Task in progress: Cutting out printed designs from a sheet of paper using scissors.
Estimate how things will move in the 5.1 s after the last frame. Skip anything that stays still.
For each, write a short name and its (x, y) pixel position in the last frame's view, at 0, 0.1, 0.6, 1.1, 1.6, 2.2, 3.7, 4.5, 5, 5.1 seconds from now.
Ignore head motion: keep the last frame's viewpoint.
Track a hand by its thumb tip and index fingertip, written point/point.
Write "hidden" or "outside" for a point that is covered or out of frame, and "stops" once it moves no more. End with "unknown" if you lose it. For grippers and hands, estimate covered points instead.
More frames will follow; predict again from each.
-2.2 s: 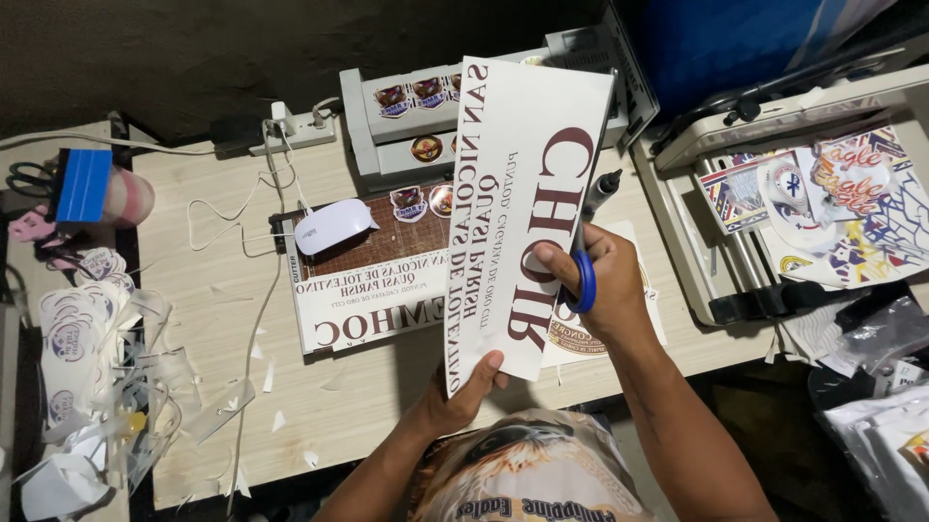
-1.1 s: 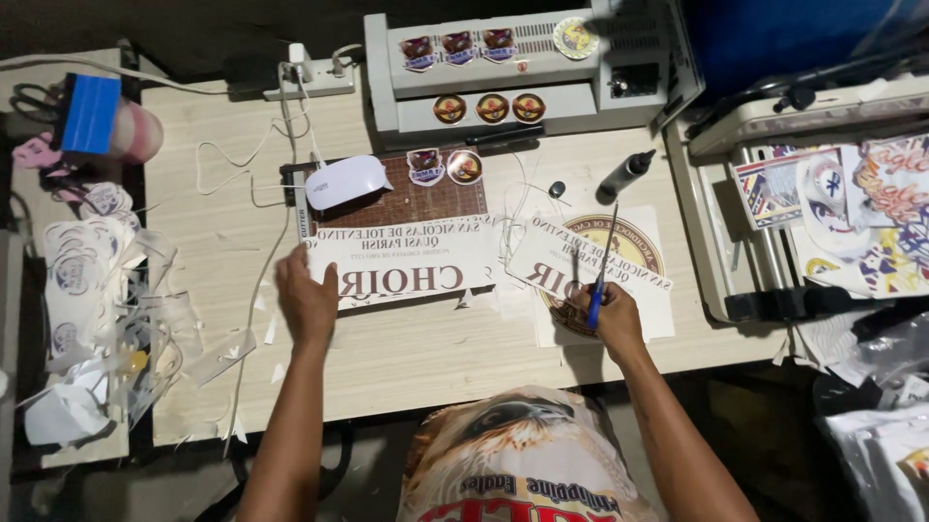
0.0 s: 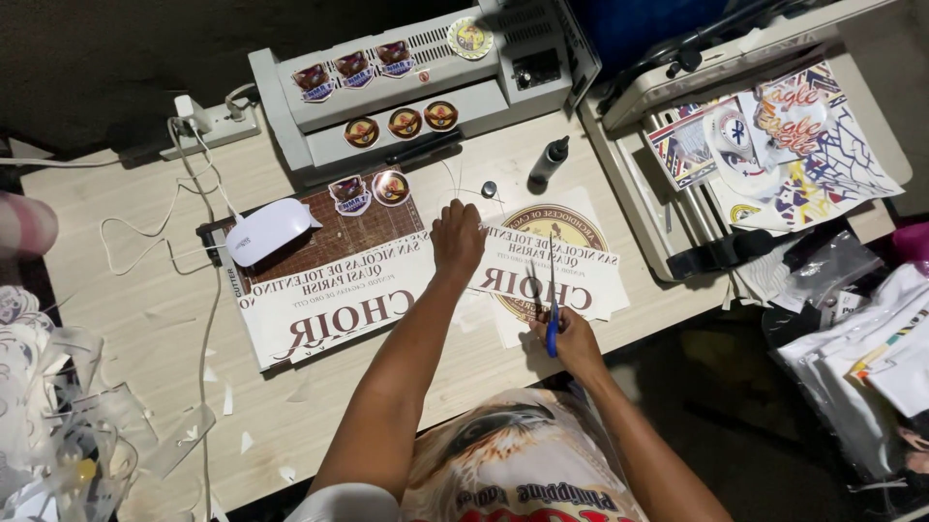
blue-handled scissors: (552, 307) (550, 307) (551, 299) (560, 291) (539, 265) (505, 214) (448, 312) (450, 307) (454, 300) (453, 299)
white CHOIR printed sheet: (543, 273) (543, 273) (543, 273) (539, 269) (468, 229) (443, 227) (308, 154) (311, 151) (343, 158) (346, 157)
left hand: (484, 233)/(475, 222) (488, 231)/(480, 227) (492, 234)/(490, 239) (499, 243)/(509, 229) (370, 272)/(381, 258) (381, 348)/(399, 306) (347, 271)/(363, 265) (350, 268)/(361, 258) (373, 284)/(397, 285) (375, 286)/(400, 288)
right hand: (531, 324)/(542, 325) (530, 324)/(540, 325) (529, 318)/(539, 320) (536, 308)/(544, 309) (514, 280)/(512, 280) (468, 243)/(473, 239) (433, 359)/(438, 345) (436, 349)/(445, 351) (435, 346)/(443, 340) (435, 345)/(443, 339)

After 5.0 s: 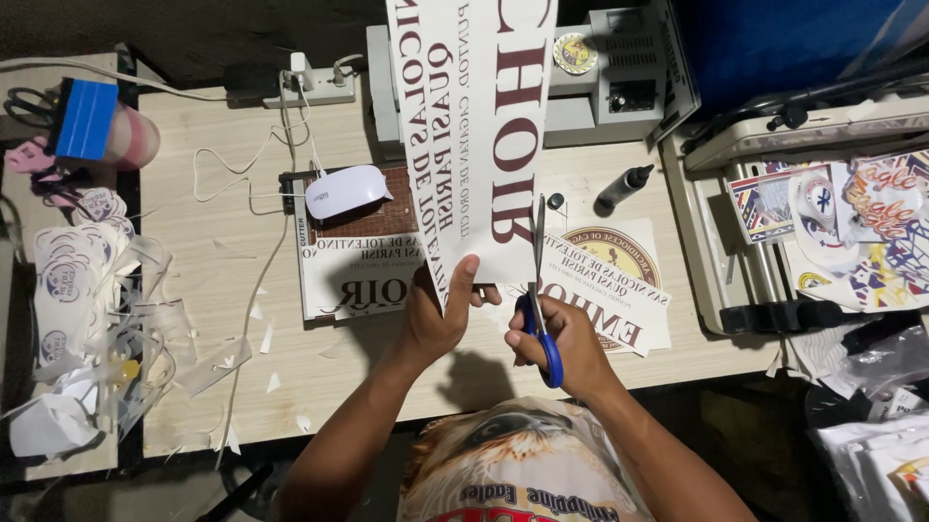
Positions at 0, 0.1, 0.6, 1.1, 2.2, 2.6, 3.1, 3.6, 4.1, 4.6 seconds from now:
blue-handled scissors: (536, 296) (536, 294) (535, 291) (552, 283) (563, 271) (563, 267) (573, 258) (584, 248) (581, 247) (603, 231)
white CHOIR printed sheet: (472, 138) (474, 138) (467, 138) (490, 148) (496, 159) (499, 159) (513, 167) (524, 183) (519, 187) (537, 210)
left hand: (477, 259)/(493, 267) (478, 261)/(494, 271) (477, 259)/(493, 266) (492, 280)/(498, 290) (497, 297)/(502, 296) (495, 300)/(501, 304) (500, 309)/(511, 315) (502, 324)/(510, 326) (501, 326)/(510, 327) (508, 339)/(515, 340)
right hand: (508, 334)/(514, 331) (509, 334)/(515, 330) (510, 327)/(517, 336) (517, 317)/(517, 310) (524, 301)/(526, 297) (525, 300)/(526, 294) (531, 286)/(528, 273) (539, 276)/(535, 261) (539, 274)/(536, 263) (558, 257)/(550, 237)

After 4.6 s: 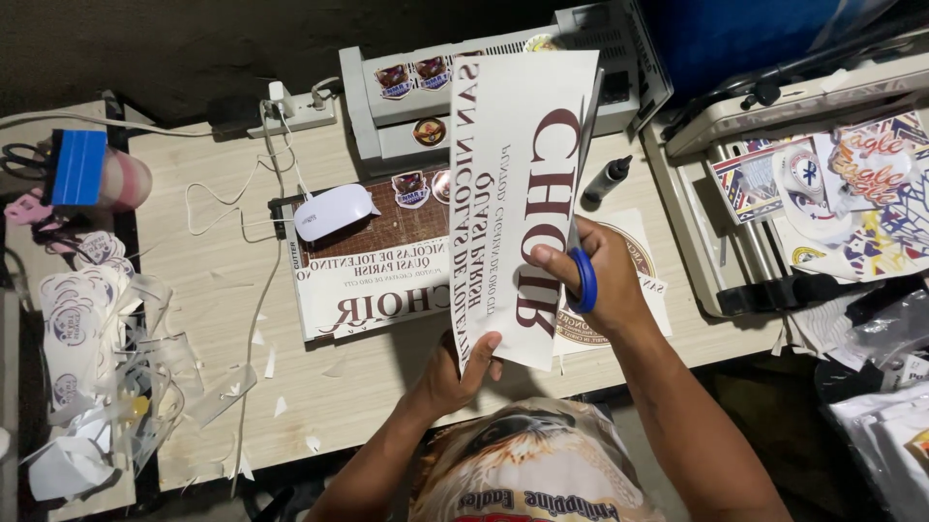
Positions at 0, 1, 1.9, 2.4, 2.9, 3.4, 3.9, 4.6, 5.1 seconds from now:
blue-handled scissors: (576, 220) (587, 231) (633, 257) (590, 274) (588, 301) (599, 318) (602, 315) (608, 302) (617, 301)
white CHOIR printed sheet: (518, 207) (528, 232) (478, 281) (397, 293) (386, 285) stops
white EMHOC printed sheet: (646, 294) (646, 294) (646, 294) (646, 294) (646, 294) (646, 294) (590, 272) (594, 272) (602, 263)
left hand: (497, 336)/(506, 337) (492, 347)/(502, 348) (397, 290)/(403, 287) (339, 298)/(342, 294) (350, 282)/(332, 267) (544, 266)/(517, 247) (540, 255)/(527, 250) (543, 250)/(533, 252) (525, 249)/(528, 241)
right hand: (534, 250)/(527, 232) (547, 252)/(544, 239) (597, 275)/(605, 266) (563, 296)/(564, 297) (568, 317)/(571, 321) (575, 329)/(576, 332) (579, 327)/(580, 329) (582, 317)/(584, 321) (590, 311)/(593, 315)

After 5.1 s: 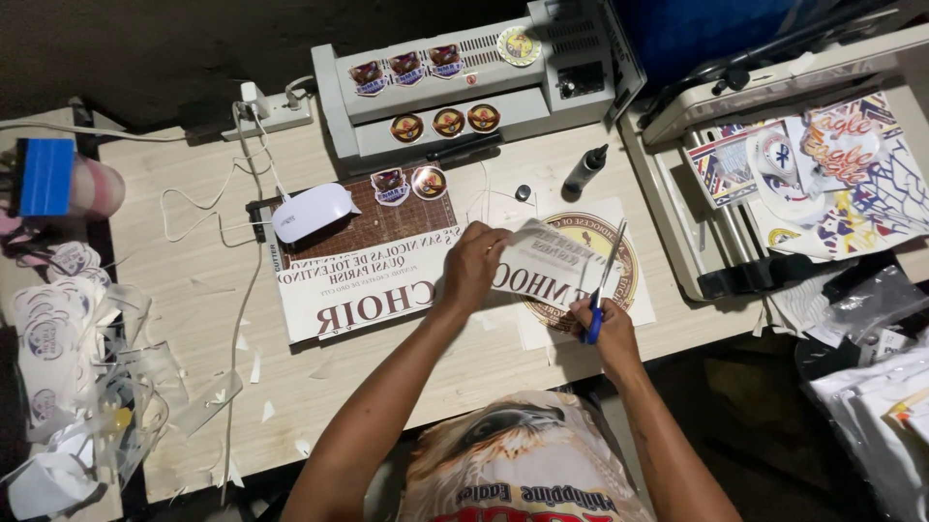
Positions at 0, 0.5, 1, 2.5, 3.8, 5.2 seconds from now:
blue-handled scissors: (599, 294) (605, 291) (604, 255) (603, 200) (491, 302) (494, 297)
white EMHOC printed sheet: (552, 265) (532, 265) (497, 263) (459, 250) (194, 158) (220, 157)
left hand: (505, 246)/(508, 238) (479, 238)/(482, 232) (415, 287)/(422, 283) (444, 321)/(462, 301) (406, 246)/(423, 231) (415, 244)/(435, 241)
right hand: (574, 306)/(577, 310) (579, 302)/(581, 305) (568, 263)/(567, 269) (566, 220)/(574, 227) (475, 347)/(479, 334) (477, 333)/(483, 339)

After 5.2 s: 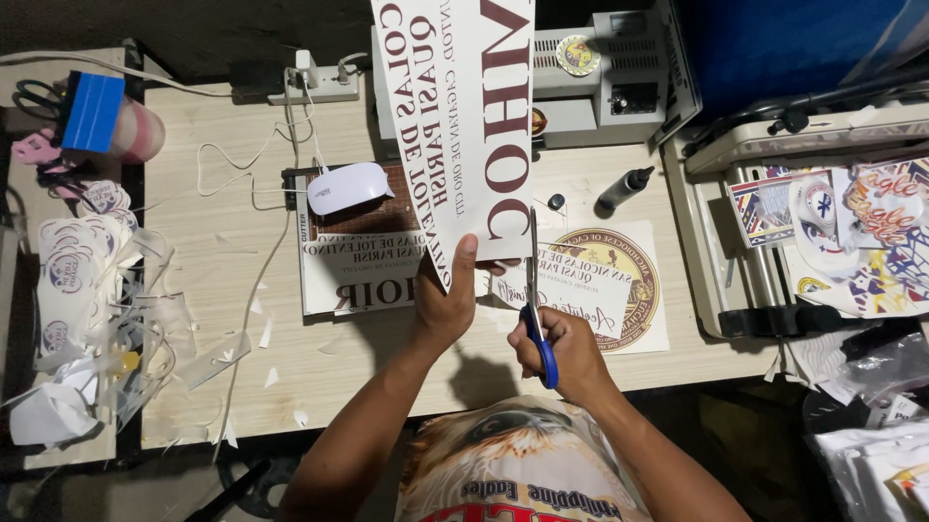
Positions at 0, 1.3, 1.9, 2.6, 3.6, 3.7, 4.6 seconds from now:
blue-handled scissors: (533, 304) (543, 299) (545, 292) (560, 282) (574, 275) stops
white EMHOC printed sheet: (460, 128) (479, 145) (476, 145) (506, 158) (521, 167) stops
left hand: (471, 239)/(489, 240) (490, 274)/(503, 283) (487, 273)/(501, 275) (500, 290)/(509, 303) (505, 305)/(514, 312) (503, 304)/(512, 317) (506, 303)/(519, 312)
right hand: (511, 337)/(515, 344) (518, 335)/(522, 332) (518, 329)/(526, 337) (526, 314)/(524, 312) (538, 308)/(533, 286) (538, 307)/(534, 286) (535, 298)/(534, 297)

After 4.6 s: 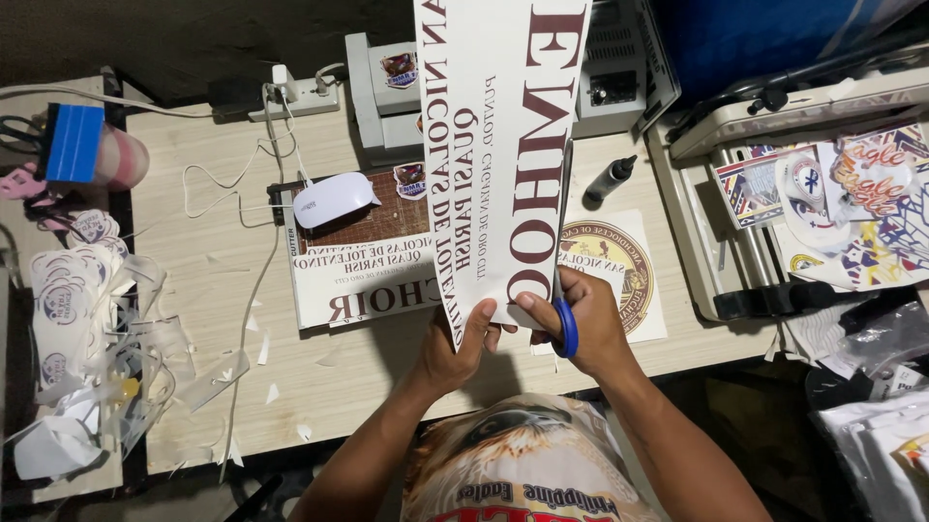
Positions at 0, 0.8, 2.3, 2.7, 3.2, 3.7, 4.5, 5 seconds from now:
blue-handled scissors: (557, 265) (572, 257) (594, 230) (591, 229) (675, 198) (607, 258) (574, 310) (598, 313)
white EMHOC printed sheet: (499, 165) (518, 173) (543, 220) (537, 224) (538, 248) (457, 273) (387, 282) (387, 282)
white sheet with cursive Acolytes lettering: (589, 286) (589, 286) (589, 286) (589, 286) (589, 286) (589, 286) (589, 286) (543, 279)
left hand: (492, 301)/(506, 310) (500, 318)/(510, 328) (504, 342)/(503, 362) (499, 354)/(514, 335) (472, 345)/(485, 327) (376, 283)/(374, 277) (488, 286)/(464, 293) (478, 274)/(476, 270)
right hand: (520, 294)/(520, 293) (531, 283)/(528, 273) (555, 247)/(546, 231) (553, 245)/(547, 237) (625, 210)/(635, 203) (571, 280)/(579, 272) (552, 325)/(556, 329) (574, 324)/(573, 326)

